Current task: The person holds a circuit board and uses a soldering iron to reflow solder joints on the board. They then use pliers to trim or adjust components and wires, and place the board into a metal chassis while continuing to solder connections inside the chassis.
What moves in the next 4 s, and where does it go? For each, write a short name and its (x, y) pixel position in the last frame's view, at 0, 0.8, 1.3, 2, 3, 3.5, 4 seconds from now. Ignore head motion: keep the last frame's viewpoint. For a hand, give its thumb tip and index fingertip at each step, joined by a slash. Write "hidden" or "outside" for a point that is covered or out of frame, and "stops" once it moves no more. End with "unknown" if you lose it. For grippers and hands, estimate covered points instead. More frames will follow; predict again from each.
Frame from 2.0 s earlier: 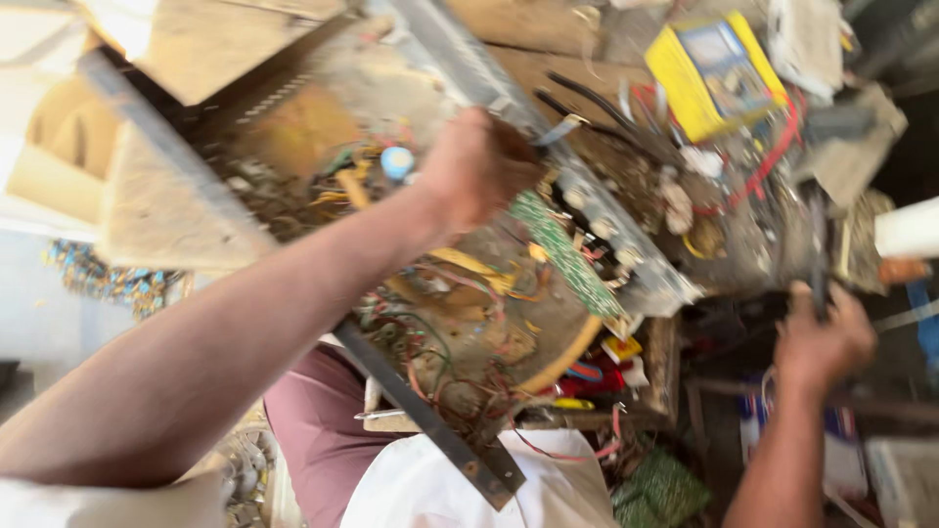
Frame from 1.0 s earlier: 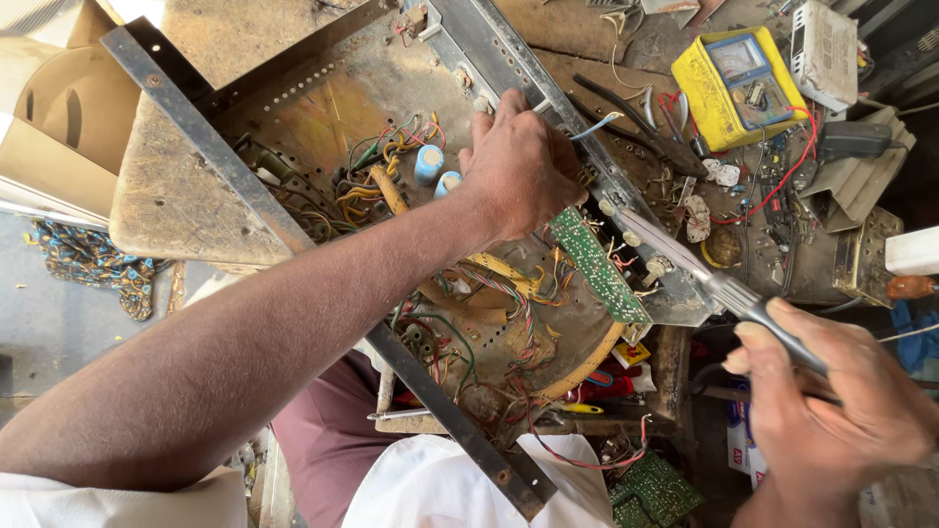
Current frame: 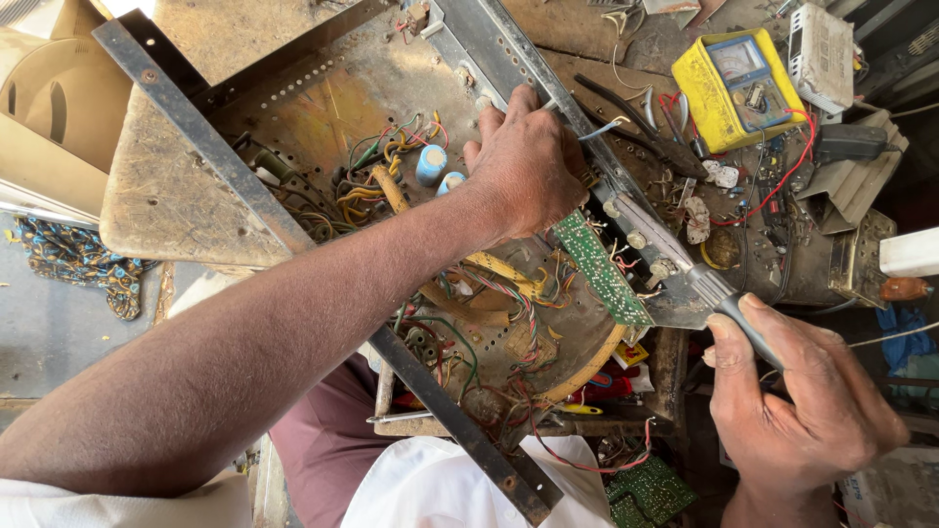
soldering iron with grey handle: (710, 287) (700, 290) (695, 288) (699, 283) (700, 281) (695, 282) (686, 280)
right hand: (724, 321)/(751, 306) (711, 321)/(740, 304) (715, 314)/(740, 292) (717, 315)/(742, 278) (709, 307)/(743, 276) (706, 313)/(733, 282) (695, 317)/(714, 279)

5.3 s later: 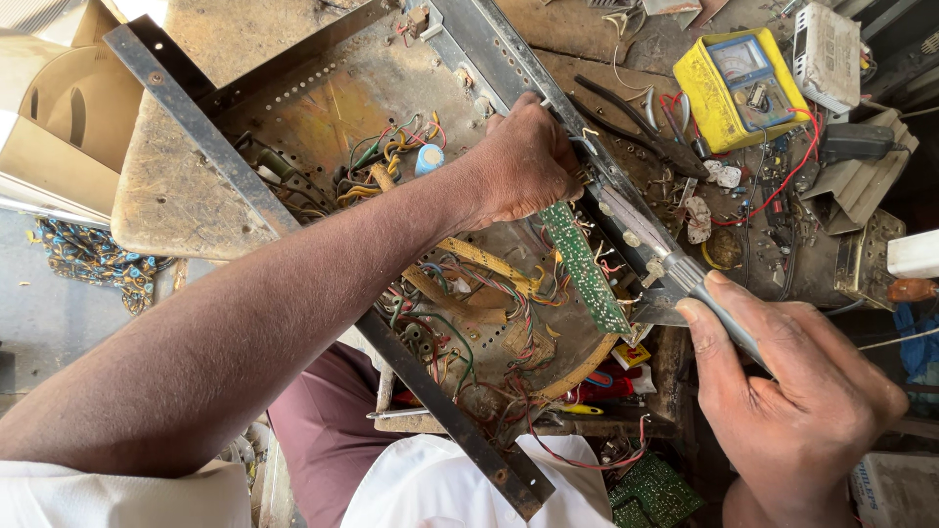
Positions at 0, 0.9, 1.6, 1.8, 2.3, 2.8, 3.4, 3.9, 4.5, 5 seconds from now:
soldering iron with grey handle: (685, 273) (677, 263) (667, 260) (669, 257) (668, 258) (659, 259) (654, 262) (690, 263) (682, 257) (678, 245)
left hand: (573, 200)/(556, 179) (573, 197)/(565, 184) (569, 180)/(561, 175) (570, 179)/(563, 177) (572, 180)/(565, 176) (573, 182)/(565, 176) (572, 181)/(562, 174) (574, 183)/(553, 171) (568, 181)/(555, 180) (565, 180)/(558, 179)
right hand: (697, 302)/(724, 274) (695, 310)/(705, 258) (685, 325)/(685, 262) (682, 318)/(684, 258) (677, 320)/(678, 263) (672, 333)/(661, 267) (665, 333)/(659, 267) (702, 307)/(715, 276) (699, 283)/(724, 253) (695, 291)/(709, 254)

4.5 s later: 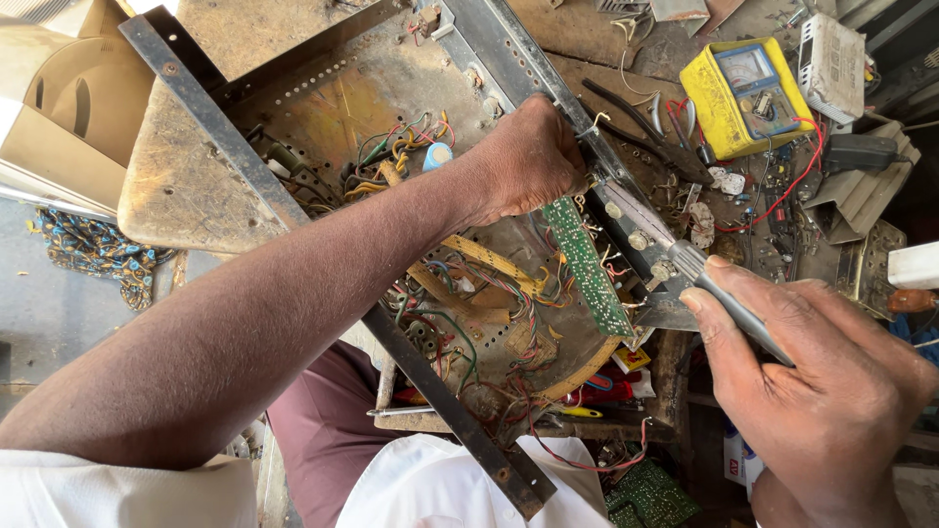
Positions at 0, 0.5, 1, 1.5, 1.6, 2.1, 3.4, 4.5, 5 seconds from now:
soldering iron with grey handle: (688, 261) (685, 251) (678, 221) (674, 205) (676, 202) (661, 232) (666, 252) (794, 307) (853, 323)
long green circuit board: (585, 264) (585, 263) (587, 262) (586, 261) (585, 261) (587, 261) (589, 262) (583, 266) (570, 243)
left hand: (574, 184)/(561, 182) (571, 183)/(564, 181) (571, 179)/(569, 177) (575, 187)/(570, 180) (575, 188)/(570, 181) (579, 190)/(572, 177) (584, 187)/(570, 179) (580, 192)/(561, 189) (523, 131)/(535, 135)
right hand: (705, 287)/(730, 257) (701, 294)/(716, 258) (699, 259)/(708, 206) (699, 241)/(692, 194) (696, 240)/(689, 192) (678, 274)/(668, 221) (686, 293)/(704, 259) (802, 357)/(818, 322) unknown

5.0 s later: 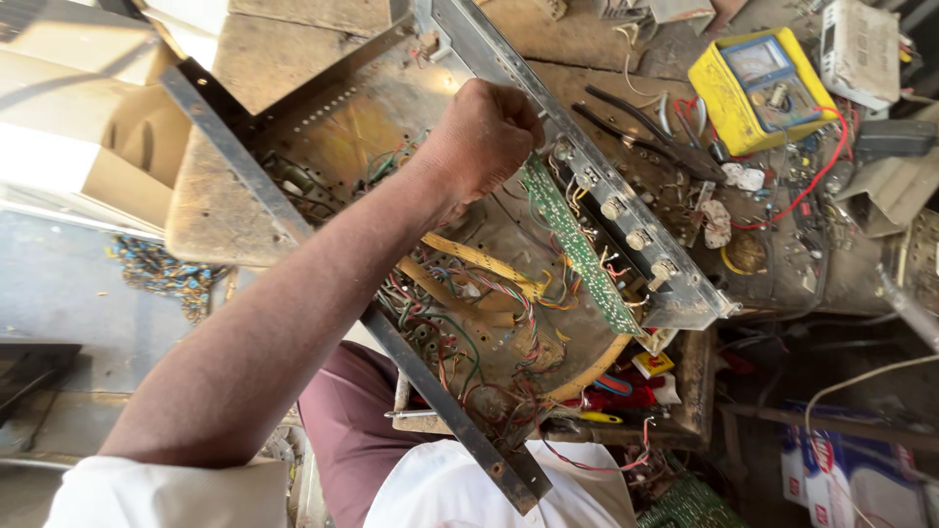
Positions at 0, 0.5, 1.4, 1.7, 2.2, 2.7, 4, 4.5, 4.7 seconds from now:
soldering iron with grey handle: (852, 315) (916, 328) (821, 297) outside (882, 312) (842, 242) stops
long green circuit board: (575, 246) (576, 248) (586, 261) (570, 247) (571, 247) (572, 246) (575, 241) (593, 244) (598, 244)
pliers with blue and red handles: (612, 386) (612, 386) (612, 386) (612, 386) (612, 386) hidden (386, 316) (655, 193) (662, 149)
open metal chassis: (440, 238) (442, 239) (433, 236) (450, 219) (451, 226) (452, 234) (451, 223) (462, 224) (465, 223)
left hand: (523, 140)/(536, 143) (555, 163)/(554, 151) (552, 151)/(543, 146) (540, 168)/(535, 158) unknown

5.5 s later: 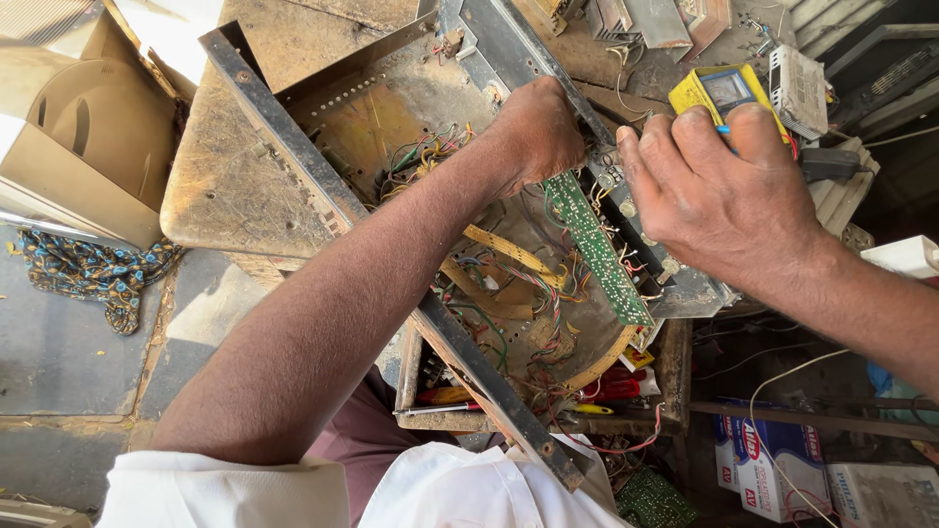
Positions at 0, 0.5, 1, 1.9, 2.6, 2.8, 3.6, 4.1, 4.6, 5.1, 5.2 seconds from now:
pliers with blue and red handles: (704, 136) (715, 125) (717, 134) (724, 147) (728, 154) (726, 155) (722, 121) (721, 111) (729, 119) stops
left hand: (571, 151)/(564, 146) (569, 145)/(565, 134) (570, 142)/(559, 142) (569, 144)/(561, 135) (571, 143)/(563, 136) (572, 144)/(559, 136) (562, 146)/(554, 144) (567, 144)/(555, 142) (568, 142)/(554, 140) (568, 143)/(552, 134) (567, 142)/(551, 132)
right hand: (648, 162)/(633, 122) (655, 164)/(644, 130) (650, 171)/(634, 122) (655, 177)/(640, 128) (654, 168)/(634, 126) (652, 167)/(638, 129) (668, 155)/(647, 108) (651, 151)/(626, 109) (652, 149)/(633, 110) (644, 146)/(666, 137) (643, 140)/(663, 134)

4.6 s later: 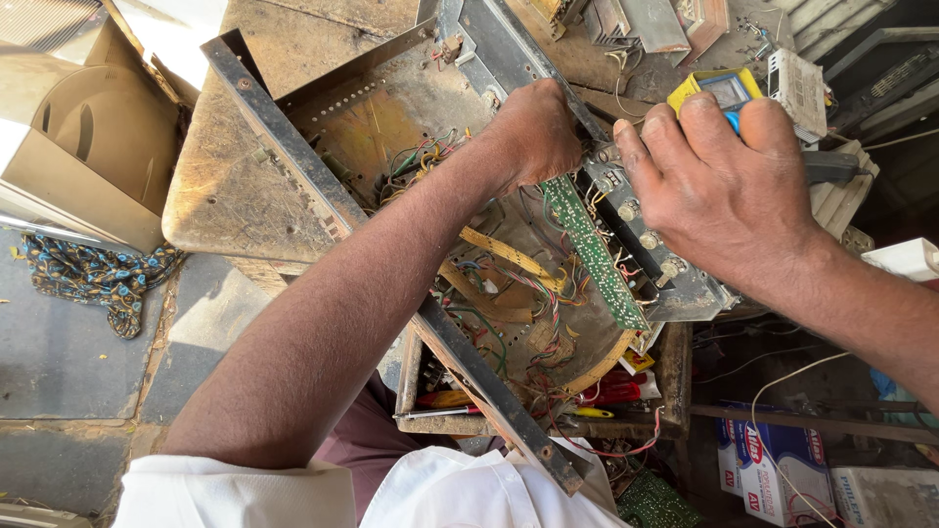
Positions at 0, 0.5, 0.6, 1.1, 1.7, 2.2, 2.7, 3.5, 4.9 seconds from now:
pliers with blue and red handles: (725, 123) (723, 131) (721, 126) (712, 100) (698, 88) (687, 60) (695, 61) (702, 64) (710, 70)
right hand: (649, 153)/(629, 115) (641, 150)/(663, 141) (640, 144)/(660, 138) (648, 144)/(626, 99) (627, 128)/(633, 100) (641, 127)/(640, 102) (638, 128)/(628, 97) (642, 127)/(622, 96) (646, 135)/(627, 93)

